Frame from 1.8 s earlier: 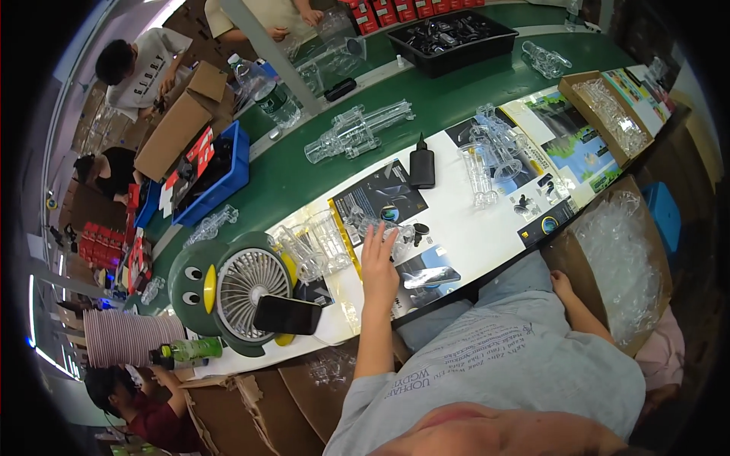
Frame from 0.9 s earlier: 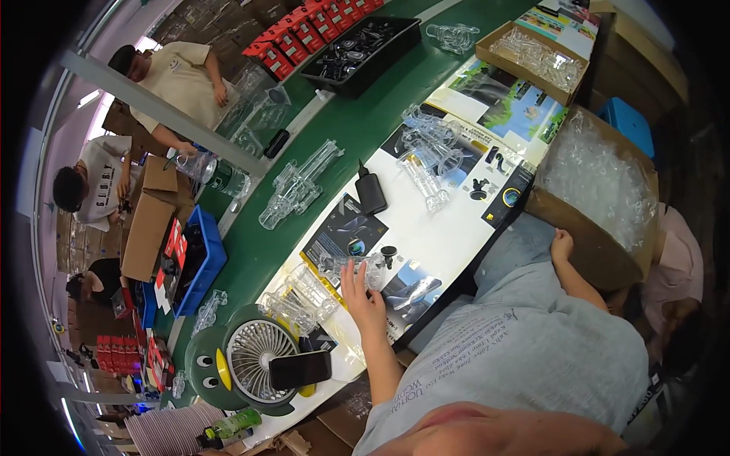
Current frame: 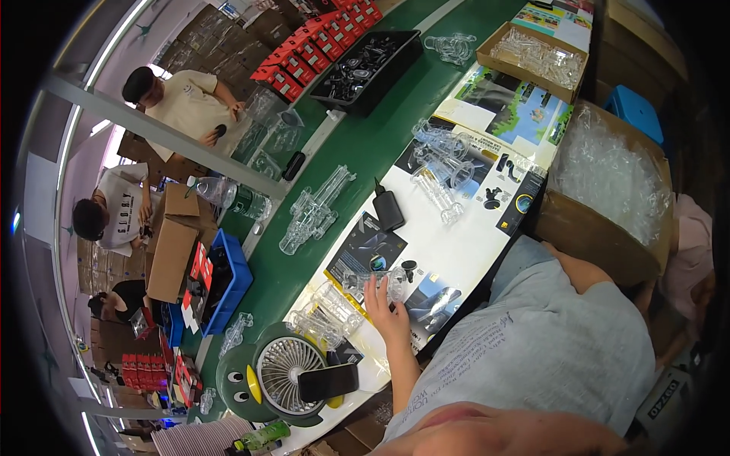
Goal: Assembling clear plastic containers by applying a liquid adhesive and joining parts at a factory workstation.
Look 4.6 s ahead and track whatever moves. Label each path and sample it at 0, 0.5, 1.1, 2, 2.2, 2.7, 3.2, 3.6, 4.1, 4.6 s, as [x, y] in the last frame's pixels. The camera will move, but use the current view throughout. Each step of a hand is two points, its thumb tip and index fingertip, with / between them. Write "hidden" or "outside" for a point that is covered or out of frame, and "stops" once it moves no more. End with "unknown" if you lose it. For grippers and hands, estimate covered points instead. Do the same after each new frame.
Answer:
black glue bottle: [388, 209] [388, 209] [388, 209] [358, 214] [330, 160] [405, 115] [462, 113] [463, 114] [462, 117] [458, 123]
clear plastic part with flared round rim: [375, 285] [375, 285] [390, 288] [362, 287] [331, 251] [348, 201] [374, 194] [369, 192] [384, 191] [386, 193]
right hand: [531, 252]/[533, 253] [543, 245]/[545, 245] [542, 237]/[547, 236] [379, 216]/[350, 210] [342, 179]/[324, 146] [411, 61]/[376, 81] [504, 46]/[467, 69] [491, 49]/[472, 73] [483, 54]/[474, 78] [480, 52]/[473, 78]

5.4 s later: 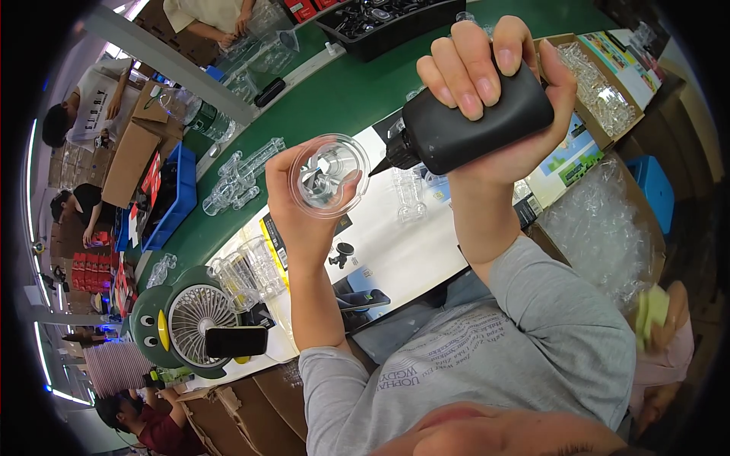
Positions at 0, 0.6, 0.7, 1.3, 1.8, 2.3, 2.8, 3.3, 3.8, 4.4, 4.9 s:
black glue bottle: [472, 121] [475, 113] [475, 112] [481, 112] [481, 115] [481, 119] [472, 129] [465, 133] [473, 139] [461, 150] [460, 156]
clear plastic part with flared round rim: [328, 176] [330, 174] [329, 173] [330, 175] [333, 183] [338, 202] [346, 233] [351, 243] [364, 249] [371, 251] [374, 252]
left hand: [359, 173]/[315, 144] [354, 186]/[318, 148] [355, 190]/[309, 151] [339, 201]/[310, 148] [325, 198]/[309, 148] [321, 202]/[331, 163] [331, 235]/[355, 200] [339, 238]/[363, 211] [349, 239]/[376, 222] [364, 241]/[377, 226] [367, 242]/[372, 228]
right hand: [555, 50]/[523, 75] [556, 49]/[524, 71] [558, 49]/[525, 70] [562, 40]/[534, 62] [556, 33]/[535, 61] [555, 34]/[537, 63] [535, 25]/[526, 62] [526, 29]/[535, 61] [526, 26]/[522, 69] [514, 28]/[509, 82] [508, 30]/[495, 89]

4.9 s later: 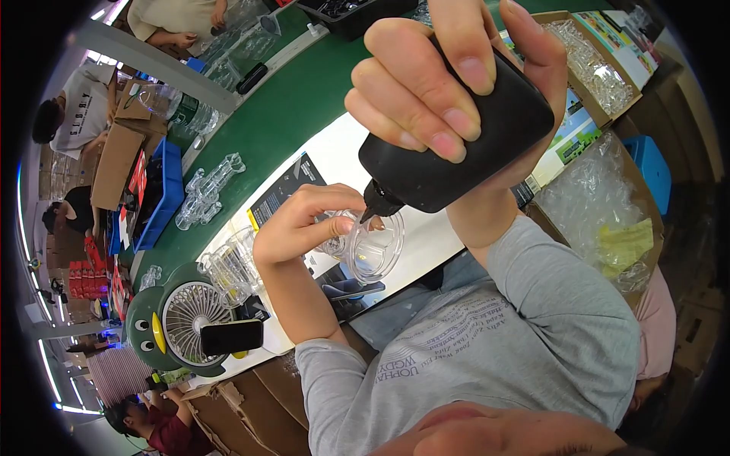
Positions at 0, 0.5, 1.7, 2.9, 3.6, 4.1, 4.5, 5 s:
black glue bottle: [454, 135] [453, 133] [251, 157] [326, 166] stops
clear plastic part with flared round rim: [364, 239] [366, 235] [269, 191] [284, 110] [404, 20] [362, 48] [310, 151] [312, 164]
clear plastic body with side tubes: hidden hidden [396, 33] [396, 33] [396, 33] [291, 69] [254, 177] [218, 194]
left hand: [356, 230]/[361, 214] [357, 235]/[366, 205] [250, 184]/[257, 169] [245, 185]/[252, 165] [252, 182]/[259, 169] [253, 182]/[259, 163] [278, 175]/[275, 155] [223, 203]/[226, 185]
right hand: outside/[496, 54] outside/[478, 66] [268, 164]/[248, 152] [270, 121]/[294, 112] [403, 6]/[404, 17] [367, 36]/[342, 47] [316, 152]/[295, 152] [315, 178]/[316, 173]

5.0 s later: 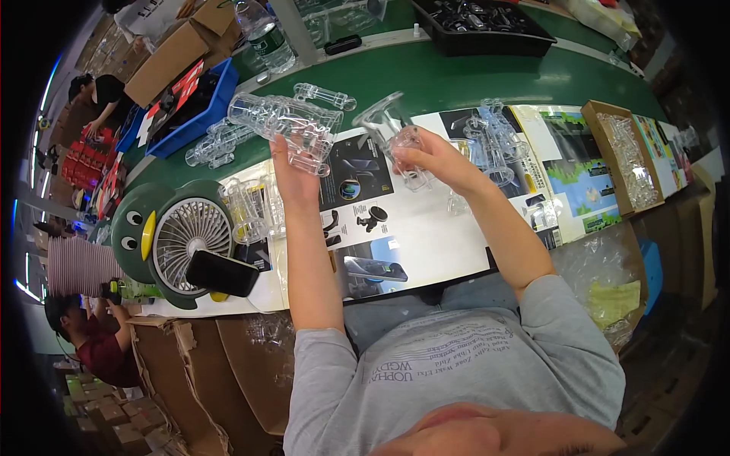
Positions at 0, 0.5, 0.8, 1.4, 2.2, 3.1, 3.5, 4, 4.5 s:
clear plastic part with flared round rim: [395, 139] [387, 171] [386, 167] [380, 179] [371, 212] [369, 200] [370, 200] [387, 150] [435, 67]
clear plastic body with side tubes: [287, 123] [306, 122] [312, 120] [299, 133] [310, 154] [302, 177] [303, 176] [321, 147] [389, 69]
left hand: [278, 139]/[285, 124] [286, 136]/[289, 115] [297, 137]/[297, 114] [253, 145]/[279, 116] [275, 134]/[299, 125] [240, 161]/[267, 136] [245, 160]/[273, 134] [264, 142]/[292, 120] [341, 137]/[347, 146]
right hand: [395, 151]/[392, 149] [382, 178]/[387, 181] [383, 175]/[388, 177] [377, 186]/[379, 191] [354, 222]/[355, 206] [371, 226]/[368, 187] [375, 224]/[371, 186] [401, 169]/[395, 134] [439, 82]/[430, 58]

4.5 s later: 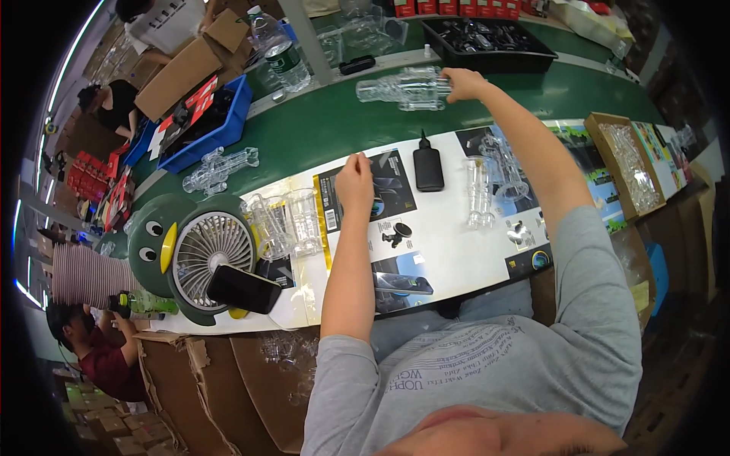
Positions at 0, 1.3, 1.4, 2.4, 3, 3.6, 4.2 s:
clear plastic body with side tubes: [404, 89] [379, 97] stops
left hand: [362, 154]/[367, 163] [234, 262]/[214, 256] [236, 261]/[217, 255] [241, 267]/[218, 256] [270, 298]/[250, 300] [244, 306]/[247, 299] [243, 295]/[243, 291]
right hand: [452, 101]/[443, 78] [409, 248]/[400, 249] [409, 247]/[400, 247] [408, 242]/[401, 241] [410, 237]/[402, 237] [412, 232]/[401, 233] [410, 231]/[399, 231]

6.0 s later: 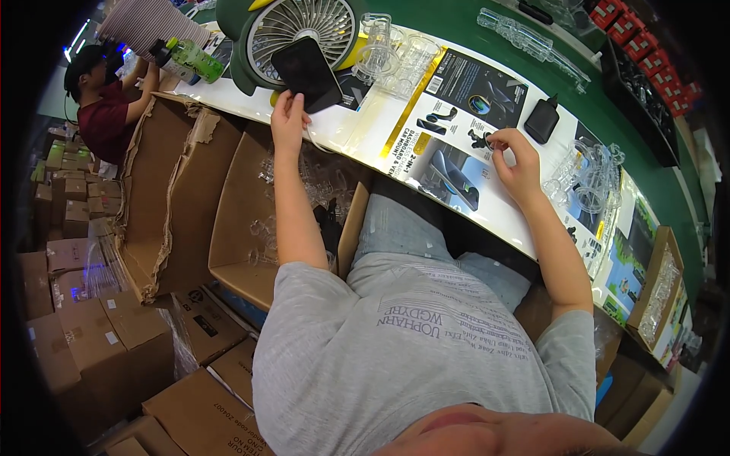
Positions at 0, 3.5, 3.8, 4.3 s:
left hand: [302, 95]/[298, 89] [293, 84]/[283, 86] [260, 100]/[255, 100] [283, 91]/[277, 88]

